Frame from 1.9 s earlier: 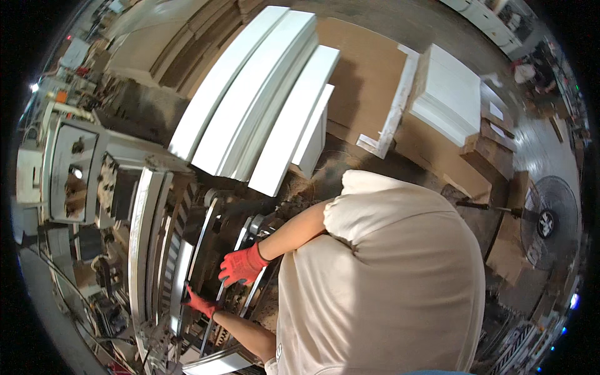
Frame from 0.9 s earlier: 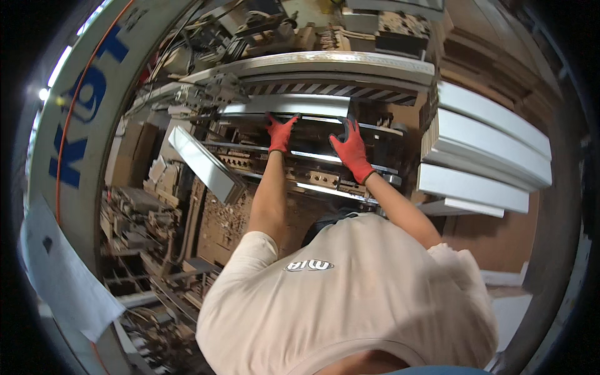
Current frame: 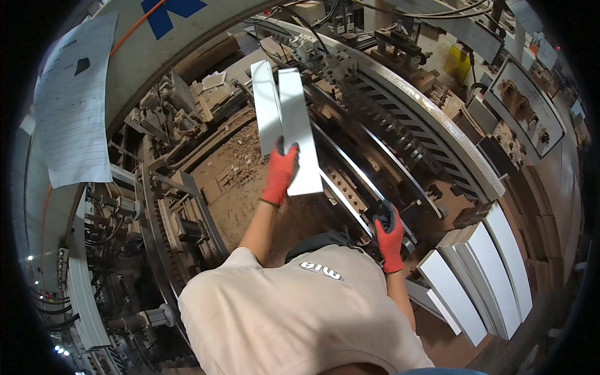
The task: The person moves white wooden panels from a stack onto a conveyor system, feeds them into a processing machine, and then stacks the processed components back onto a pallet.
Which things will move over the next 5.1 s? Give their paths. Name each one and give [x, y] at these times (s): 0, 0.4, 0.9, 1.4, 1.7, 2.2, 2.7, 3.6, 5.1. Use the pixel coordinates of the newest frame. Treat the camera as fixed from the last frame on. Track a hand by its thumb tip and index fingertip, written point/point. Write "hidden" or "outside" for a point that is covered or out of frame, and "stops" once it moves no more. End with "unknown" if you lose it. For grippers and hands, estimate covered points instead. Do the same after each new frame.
long white wooden panel: [298, 131] [263, 106] [270, 98] [268, 108] stops
long white wooden panel: [456, 296] [456, 296] [456, 296] [453, 296] [439, 262] [372, 171] [378, 130] [377, 122] [369, 121]
left hand: [295, 145]/[284, 136] [263, 119]/[257, 117] [290, 125]/[274, 111] [375, 212]/[387, 191] [384, 246]/[395, 226] [344, 131]/[342, 144] [368, 123]/[350, 112] [373, 140]/[351, 115] [375, 139]/[352, 114]
right hand: [377, 219]/[387, 203] [374, 219]/[383, 203] [438, 298]/[453, 281] [446, 309]/[459, 291] [425, 286]/[444, 259] [420, 230]/[438, 222] [423, 179]/[428, 179] [413, 170]/[414, 169] [368, 195]/[374, 183]

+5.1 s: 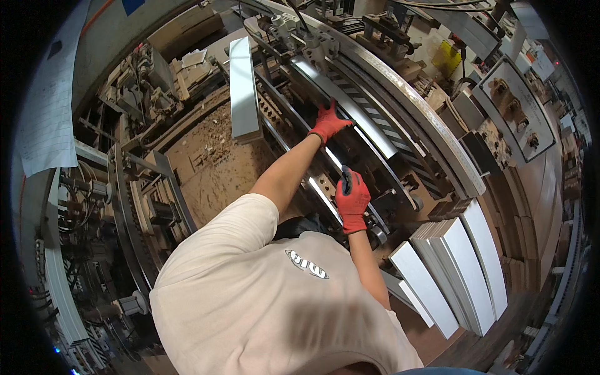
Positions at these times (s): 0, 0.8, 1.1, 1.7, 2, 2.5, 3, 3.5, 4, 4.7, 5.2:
long white wooden panel: [348, 105] [345, 103] [346, 104] [347, 104] [348, 104] [348, 102] [350, 101] [331, 113] [239, 97] [230, 84] [242, 86]
right hand: [341, 181]/[347, 169] [342, 180]/[347, 169] [342, 180]/[347, 169] [343, 181]/[348, 169] [344, 179]/[350, 167] [370, 166]/[386, 157] [369, 159]/[386, 155] [358, 186]/[365, 175] [337, 196]/[344, 181] [384, 236]/[400, 216] [413, 294]/[427, 279]

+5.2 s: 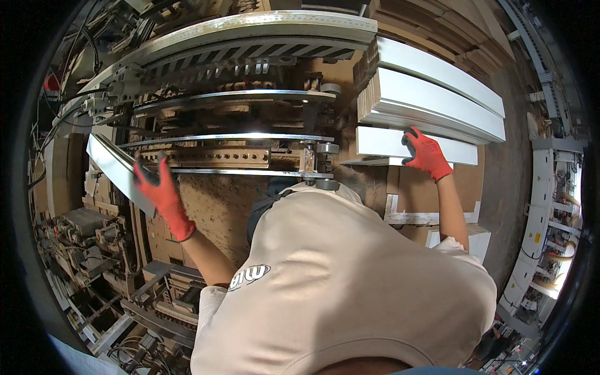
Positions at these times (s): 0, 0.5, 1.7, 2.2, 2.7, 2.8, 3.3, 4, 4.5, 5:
long white wooden panel: [418, 146] [415, 145] [228, 100] [204, 77] [202, 80] [202, 79] [214, 68] [197, 74] [199, 76] [206, 73]
left hand: [161, 159]/[138, 156] [259, 149]/[238, 123] [183, 99]/[172, 111] [205, 82]/[186, 90] [219, 89]/[186, 93] [218, 89]/[185, 91] [228, 80]/[201, 82] [222, 79]/[189, 83] [224, 80]/[189, 85] [228, 80]/[199, 82]
right hand: [409, 160]/[408, 137] [408, 160]/[400, 133] [304, 110]/[309, 95] [278, 78]/[280, 72] [275, 80]/[274, 72] [272, 86]/[271, 75] [248, 158]/[241, 143] [248, 169]/[238, 158] [240, 146]/[229, 122] [217, 146]/[200, 132]

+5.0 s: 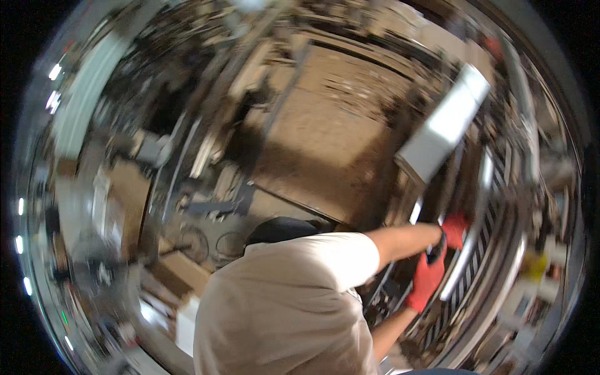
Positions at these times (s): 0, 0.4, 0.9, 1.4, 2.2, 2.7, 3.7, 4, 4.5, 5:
long white wooden panel: [473, 228] [469, 220] [464, 216] [465, 218] [467, 213] [452, 220] [439, 94] [460, 116] [447, 115] [447, 115]
long white wooden panel: [341, 360] [341, 360] [341, 360] [341, 360] [341, 360] [341, 360] [341, 360] [338, 359] [353, 342] [407, 256]
left hand: [459, 247]/[471, 219] [456, 240]/[469, 207] [457, 235]/[470, 202] [457, 236]/[470, 202] [456, 234]/[469, 199] [446, 242]/[446, 216] [426, 112]/[429, 98] [448, 178]/[458, 145] [379, 306]/[399, 298] [454, 208]/[445, 209]
right hand: [424, 249]/[441, 235] [406, 262]/[422, 254] [386, 273]/[397, 272] [398, 277]/[408, 276] [440, 279]/[444, 281] [413, 302]/[417, 293] [380, 309]/[391, 311] [342, 352]/[364, 357] [350, 341]/[377, 346] [383, 322]/[396, 335]

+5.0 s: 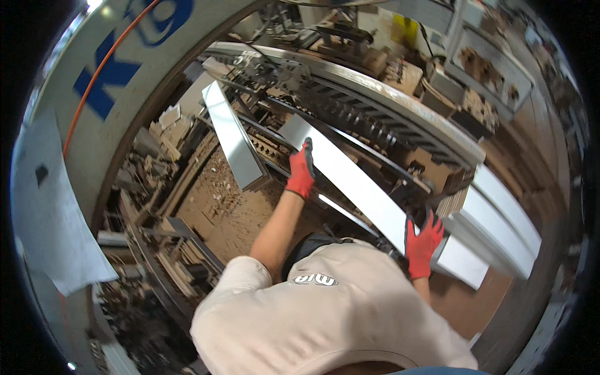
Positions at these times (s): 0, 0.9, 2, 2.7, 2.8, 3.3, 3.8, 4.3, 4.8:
long white wooden panel: [356, 186] [340, 117] [334, 122] [337, 124] [336, 122] [336, 121] [334, 120] stops
left hand: [309, 139]/[312, 146] [337, 121]/[315, 113] [334, 136]/[304, 117] [341, 133]/[309, 117] [340, 133]/[310, 117] [344, 134]/[314, 116] [351, 134]/[319, 115] stops
right hand: [408, 221]/[428, 207] [403, 155]/[403, 154] [390, 212]/[386, 201] [393, 211]/[396, 197] [378, 202]/[379, 183] [385, 223]/[397, 209] [392, 220]/[403, 207] stops

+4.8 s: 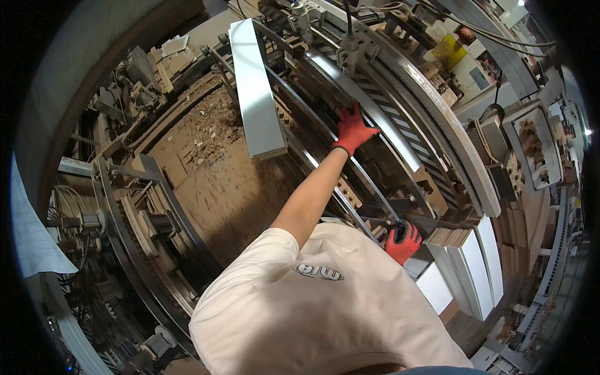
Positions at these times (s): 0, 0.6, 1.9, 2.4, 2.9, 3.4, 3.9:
long white wooden panel: [368, 108] [368, 107] [341, 137] [274, 125] [251, 98] [254, 80] [268, 110]
stack of white wooden panels: [257, 93] [257, 93] [257, 93] [257, 93] [257, 93] [256, 88] [266, 113]
left hand: [378, 131]/[353, 99] [378, 132]/[352, 99] [342, 141]/[326, 127] [264, 130]/[258, 114] [243, 96]/[241, 91] [246, 92]/[258, 93] [246, 90]/[261, 90]
right hand: [394, 231]/[407, 222] [382, 216]/[394, 205] [398, 217]/[404, 206] [328, 191]/[324, 171] [265, 127]/[269, 108] [273, 141]/[282, 127] [298, 178]/[307, 165]

